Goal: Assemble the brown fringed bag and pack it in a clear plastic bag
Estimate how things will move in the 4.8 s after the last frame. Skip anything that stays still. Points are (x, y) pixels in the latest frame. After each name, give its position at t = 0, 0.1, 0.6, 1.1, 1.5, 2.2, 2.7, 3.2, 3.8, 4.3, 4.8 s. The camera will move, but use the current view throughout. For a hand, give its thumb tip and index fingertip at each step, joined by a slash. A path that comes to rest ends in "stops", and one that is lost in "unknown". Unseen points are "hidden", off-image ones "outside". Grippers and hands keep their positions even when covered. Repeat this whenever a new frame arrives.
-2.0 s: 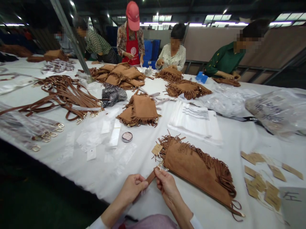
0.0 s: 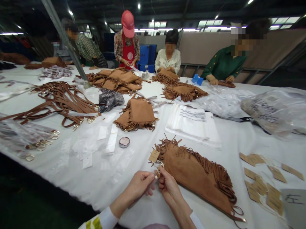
short brown wrist strap: (147, 188) (143, 196) (149, 192) (147, 194) (147, 193) (146, 186) (156, 183) hidden hidden hidden hidden
small clear plastic sleeve: (142, 194) (141, 200) (147, 197) (144, 198) (144, 197) (144, 188) (155, 184) hidden hidden hidden hidden
long plastic-wrapped strap with gold clasps: hidden hidden hidden hidden hidden hidden (133, 208) (133, 208) (144, 203) (141, 200) (142, 201)
left hand: (155, 176)/(155, 184) (153, 188)/(152, 193) (157, 186)/(155, 192) (159, 176)/(156, 184) (160, 169)/(159, 176) (119, 205)/(117, 211) (156, 178)/(153, 187) (158, 181)/(154, 185) (166, 177)/(161, 185) (159, 176)/(154, 184) (160, 176)/(156, 184)
right hand: (158, 165)/(158, 171) (159, 165)/(158, 171) (162, 165)/(161, 170) (162, 166)/(161, 172) (162, 166)/(160, 175) (159, 170)/(159, 168) (164, 172)/(161, 168) (161, 175)/(156, 169) (167, 177)/(162, 175) (163, 175)/(159, 174) (163, 175)/(159, 175)

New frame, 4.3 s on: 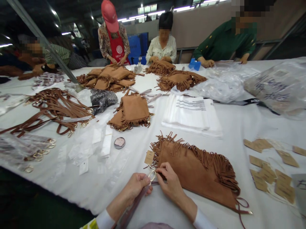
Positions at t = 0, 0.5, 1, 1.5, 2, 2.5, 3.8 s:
long plastic-wrapped strap with gold clasps: (136, 203) (137, 204) (142, 204) (137, 207) (136, 210) (137, 214) (125, 209)
left hand: (153, 176)/(150, 183) (155, 175)/(152, 183) (158, 173)/(154, 176) (154, 167)/(151, 170) (154, 168)/(155, 172) (150, 181)/(150, 186) (150, 183)/(154, 181)
right hand: (158, 173)/(155, 173) (159, 173)/(156, 173) (161, 173)/(156, 174) (159, 174)/(161, 185) (154, 166)/(158, 181) (155, 164)/(156, 180) (149, 168)/(151, 184)

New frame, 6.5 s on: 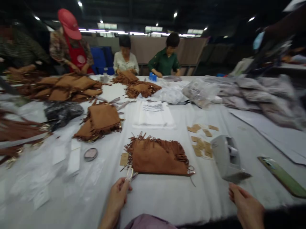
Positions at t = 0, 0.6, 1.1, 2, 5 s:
long plastic-wrapped strap with gold clasps: (128, 178) (124, 185) (126, 183) (118, 205) (116, 211)
left hand: (129, 179)/(129, 184) (127, 180)/(130, 182) (127, 178)/(130, 183) (126, 177)/(128, 182) (125, 174)/(123, 181)

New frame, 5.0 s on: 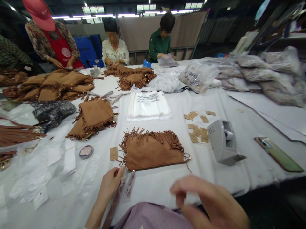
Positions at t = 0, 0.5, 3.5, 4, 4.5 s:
brown fringed bag: (152, 151) (153, 151) hidden hidden (151, 160)
long plastic-wrapped strap with gold clasps: (115, 200) (124, 189) hidden hidden (110, 195)
kraft paper hang tag: (114, 153) (114, 153) hidden hidden (128, 169)
left hand: (123, 166)/(121, 173) (132, 166)/(133, 169) unknown

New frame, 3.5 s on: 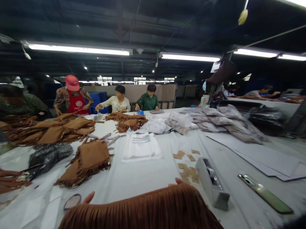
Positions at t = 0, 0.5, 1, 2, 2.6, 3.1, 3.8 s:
brown fringed bag: hidden hidden (142, 206) (141, 206) (139, 199) (140, 201) (141, 203)
kraft paper hang tag: hidden hidden (116, 221) (127, 209) (127, 209) (126, 207) (128, 206)

